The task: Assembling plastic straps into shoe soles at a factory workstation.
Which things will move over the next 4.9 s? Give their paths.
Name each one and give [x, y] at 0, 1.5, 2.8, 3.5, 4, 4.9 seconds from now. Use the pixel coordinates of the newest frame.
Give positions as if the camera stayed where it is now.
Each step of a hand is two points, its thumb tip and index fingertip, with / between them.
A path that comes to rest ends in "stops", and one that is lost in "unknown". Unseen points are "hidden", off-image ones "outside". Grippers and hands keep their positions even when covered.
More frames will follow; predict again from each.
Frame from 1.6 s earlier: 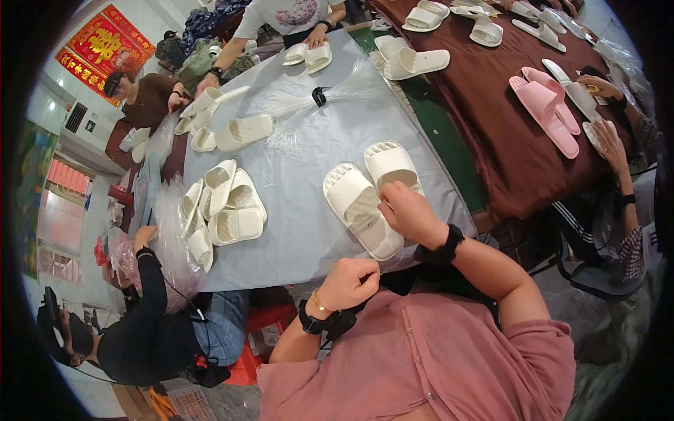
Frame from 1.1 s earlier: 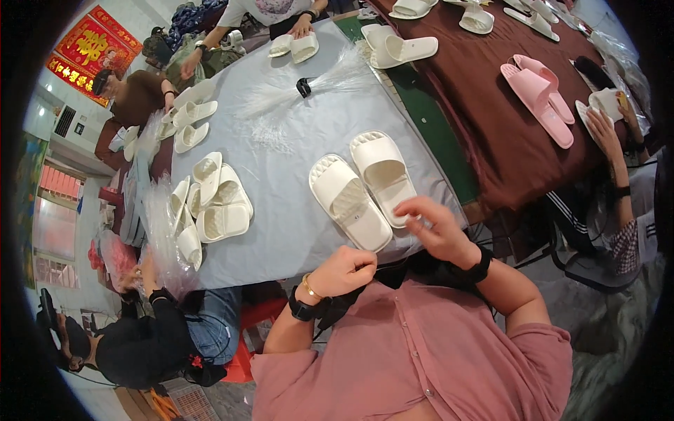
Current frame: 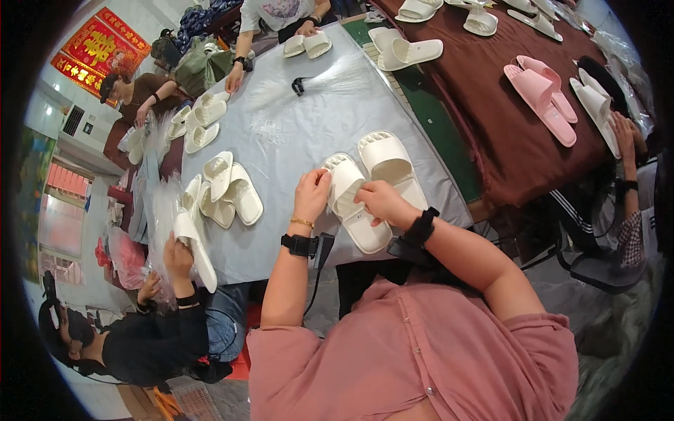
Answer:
white slide slipper: [354, 203] [346, 187] [364, 208] stops
white slide slipper: [392, 173] [392, 173] [392, 173] [392, 173] [405, 183] [403, 200]
thin clear plastic tie: [339, 181] [340, 175] [366, 143] [386, 168] [389, 160] [373, 148]
left hand: [327, 174]/[323, 171] [335, 166]/[340, 168] [359, 138]/[357, 137] [381, 143]/[379, 143] [386, 148]/[385, 149] [370, 149]/[370, 148]
right hand: [360, 194]/[358, 202] [344, 191]/[339, 187] [441, 195]/[440, 196] [408, 226]/[403, 223] [402, 200]/[398, 194] [374, 153]/[372, 144]

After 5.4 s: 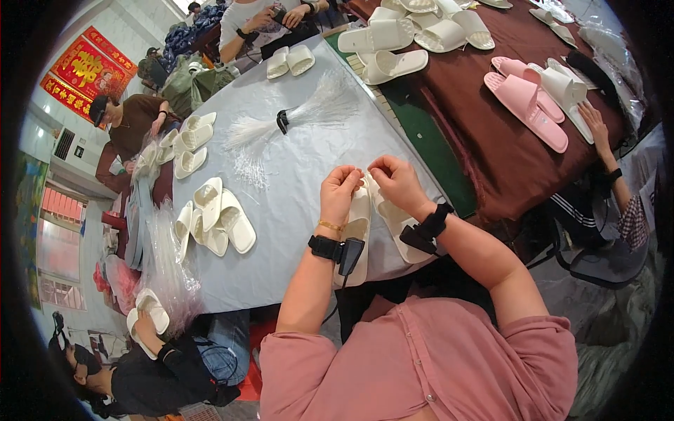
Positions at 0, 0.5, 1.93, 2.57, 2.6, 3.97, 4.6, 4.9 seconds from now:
white slide slipper: [357, 228] [357, 228] [357, 228] [357, 228] [357, 228] [185, 210] [181, 225] [181, 225]
white slide slipper: [396, 219] [396, 219] [396, 219] [396, 219] [396, 219] [204, 201] stops
pink slide slipper: [524, 109] [524, 109] [524, 109] [524, 109] [524, 109] [524, 109] [456, 106] [336, 210]
pink slide slipper: [530, 84] [530, 84] [530, 84] [530, 84] [530, 84] [530, 84] [530, 84] [407, 191]
left hand: [355, 172]/[358, 170] [354, 172]/[358, 172] [354, 173]/[357, 174] [360, 178]/[363, 178] [361, 179]/[364, 178] [166, 215]/[168, 217] [263, 217]/[270, 208] [315, 216]/[330, 209]
right hand: [374, 171]/[373, 170] [375, 172]/[373, 172] [377, 173]/[375, 173] [376, 174]/[375, 175] [376, 174]/[375, 175] [477, 128]/[477, 121] [443, 140]/[435, 126] [341, 241]/[326, 228]

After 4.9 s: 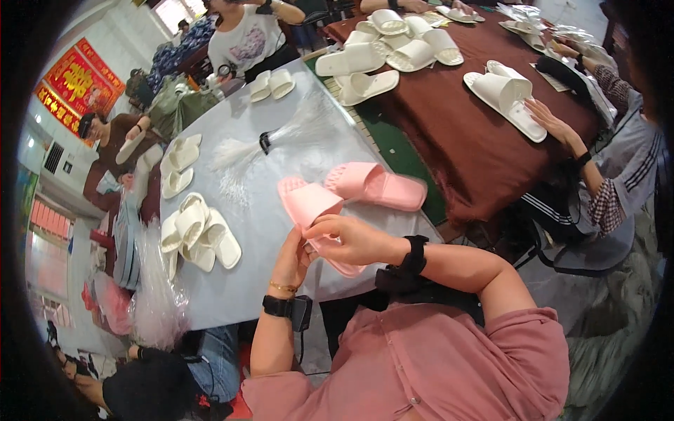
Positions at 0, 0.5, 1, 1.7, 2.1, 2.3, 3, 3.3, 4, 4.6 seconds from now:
pink slide slipper: [317, 218] [309, 238] [324, 229] stops
pink slide slipper: [375, 186] [349, 201] [351, 210] [352, 208] stops
thin clear plastic tie: hidden hidden hidden hidden [246, 198] [248, 204] [261, 253] [298, 302] [344, 269] [340, 252]
left hand: [298, 228]/[312, 221] [300, 234]/[290, 226] [261, 212]/[252, 215] [254, 206]/[248, 209] [252, 203]/[248, 208] [252, 207]/[249, 212] [266, 263]/[262, 268] [290, 304]/[286, 307] [318, 267]/[320, 272] [310, 253]/[314, 253]
right hand: [322, 248]/[308, 236] [373, 208]/[370, 185] [383, 214]/[380, 195] [387, 213]/[382, 196] [388, 213]/[382, 196] [387, 213]/[382, 196] [388, 213]/[382, 196] [392, 211]/[385, 198] [380, 275]/[378, 277] [377, 250]/[381, 256]

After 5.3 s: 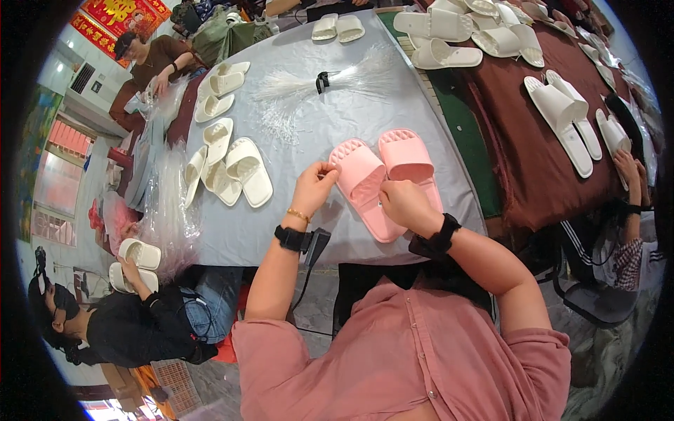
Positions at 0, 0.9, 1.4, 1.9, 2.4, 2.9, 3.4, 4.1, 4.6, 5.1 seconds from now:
pink slide slipper: [365, 188] [371, 194] [380, 199] stops
pink slide slipper: [409, 168] [409, 168] [409, 168] [409, 168] [409, 168] [413, 175] [417, 176] [412, 178] [416, 179] [412, 188]
thin clear plastic tie: [357, 182] [366, 165] [387, 184] [387, 187] [386, 183] [389, 166] [406, 150] [408, 154] [409, 153] [406, 140]
left hand: [337, 172]/[336, 172] [359, 140]/[357, 142] [354, 139]/[352, 142] [354, 138]/[352, 143] [355, 138]/[353, 142] [378, 130]/[375, 129] [408, 128]/[404, 129] [410, 136]/[397, 137] [408, 135]/[396, 134] [394, 122]/[386, 125]
right hand: [383, 195]/[389, 202] [379, 189]/[382, 189] [427, 224]/[429, 226] [409, 235]/[410, 233] [403, 216]/[403, 216] [406, 190]/[404, 188] [408, 186]/[398, 179] [405, 183]/[405, 186] [407, 184]/[406, 187] [429, 171]/[424, 162]

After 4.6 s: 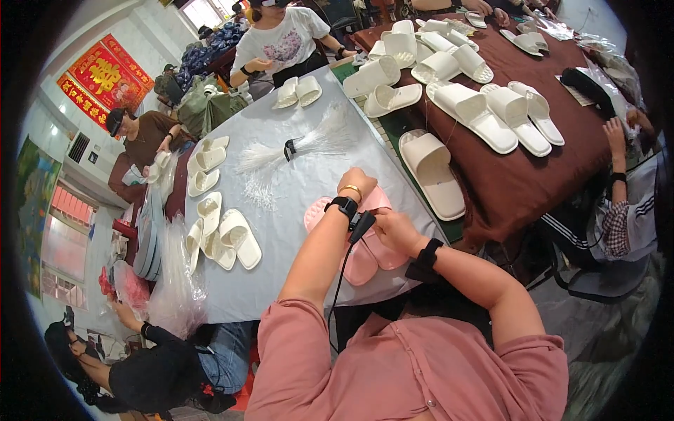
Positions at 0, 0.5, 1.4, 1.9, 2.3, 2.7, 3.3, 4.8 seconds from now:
thin clear plastic tie: [374, 198] [365, 188] [351, 187] [355, 185] stops
left hand: [371, 181]/[362, 182] [353, 173]/[349, 177] [342, 179]/[348, 189] [347, 185]/[353, 181] stops
right hand: [375, 227]/[375, 229] [387, 212]/[380, 205] [359, 189]/[357, 189] stops

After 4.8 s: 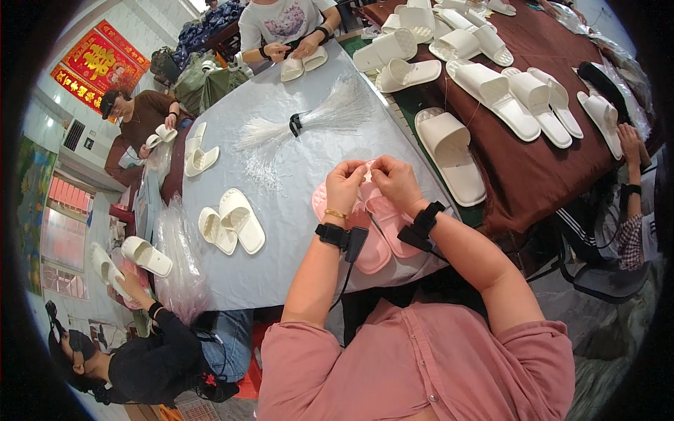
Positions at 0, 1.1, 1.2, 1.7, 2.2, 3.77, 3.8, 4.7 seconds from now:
pink slide slipper: [361, 230] [361, 230] [361, 230] [361, 230] [361, 230] [354, 237] [352, 241] [189, 233]
pink slide slipper: [389, 217] [389, 217] [389, 217] [389, 217] [389, 217] [386, 216] [389, 237] [200, 200]
white slide slipper: hidden hidden hidden hidden hidden [370, 145] [370, 145] [350, 197]
white slide slipper: hidden hidden hidden hidden hidden [409, 153] [409, 153] [373, 240]
thin clear plastic tie: [369, 164] [369, 165] [369, 165] [370, 165] [373, 165] [347, 172] [339, 175] hidden
left hand: [363, 167]/[365, 164] [363, 167]/[364, 164] [363, 167]/[364, 164] [367, 168]/[368, 166] [370, 168]/[371, 167] [340, 163]/[342, 164] [334, 161]/[337, 163] [139, 182]/[136, 179]
right hand: [376, 169]/[374, 168] [376, 169]/[374, 168] [375, 170]/[374, 168] [376, 169]/[376, 169] [378, 169]/[377, 169] [411, 167]/[406, 164] [415, 167]/[410, 165] [369, 200]/[371, 181]

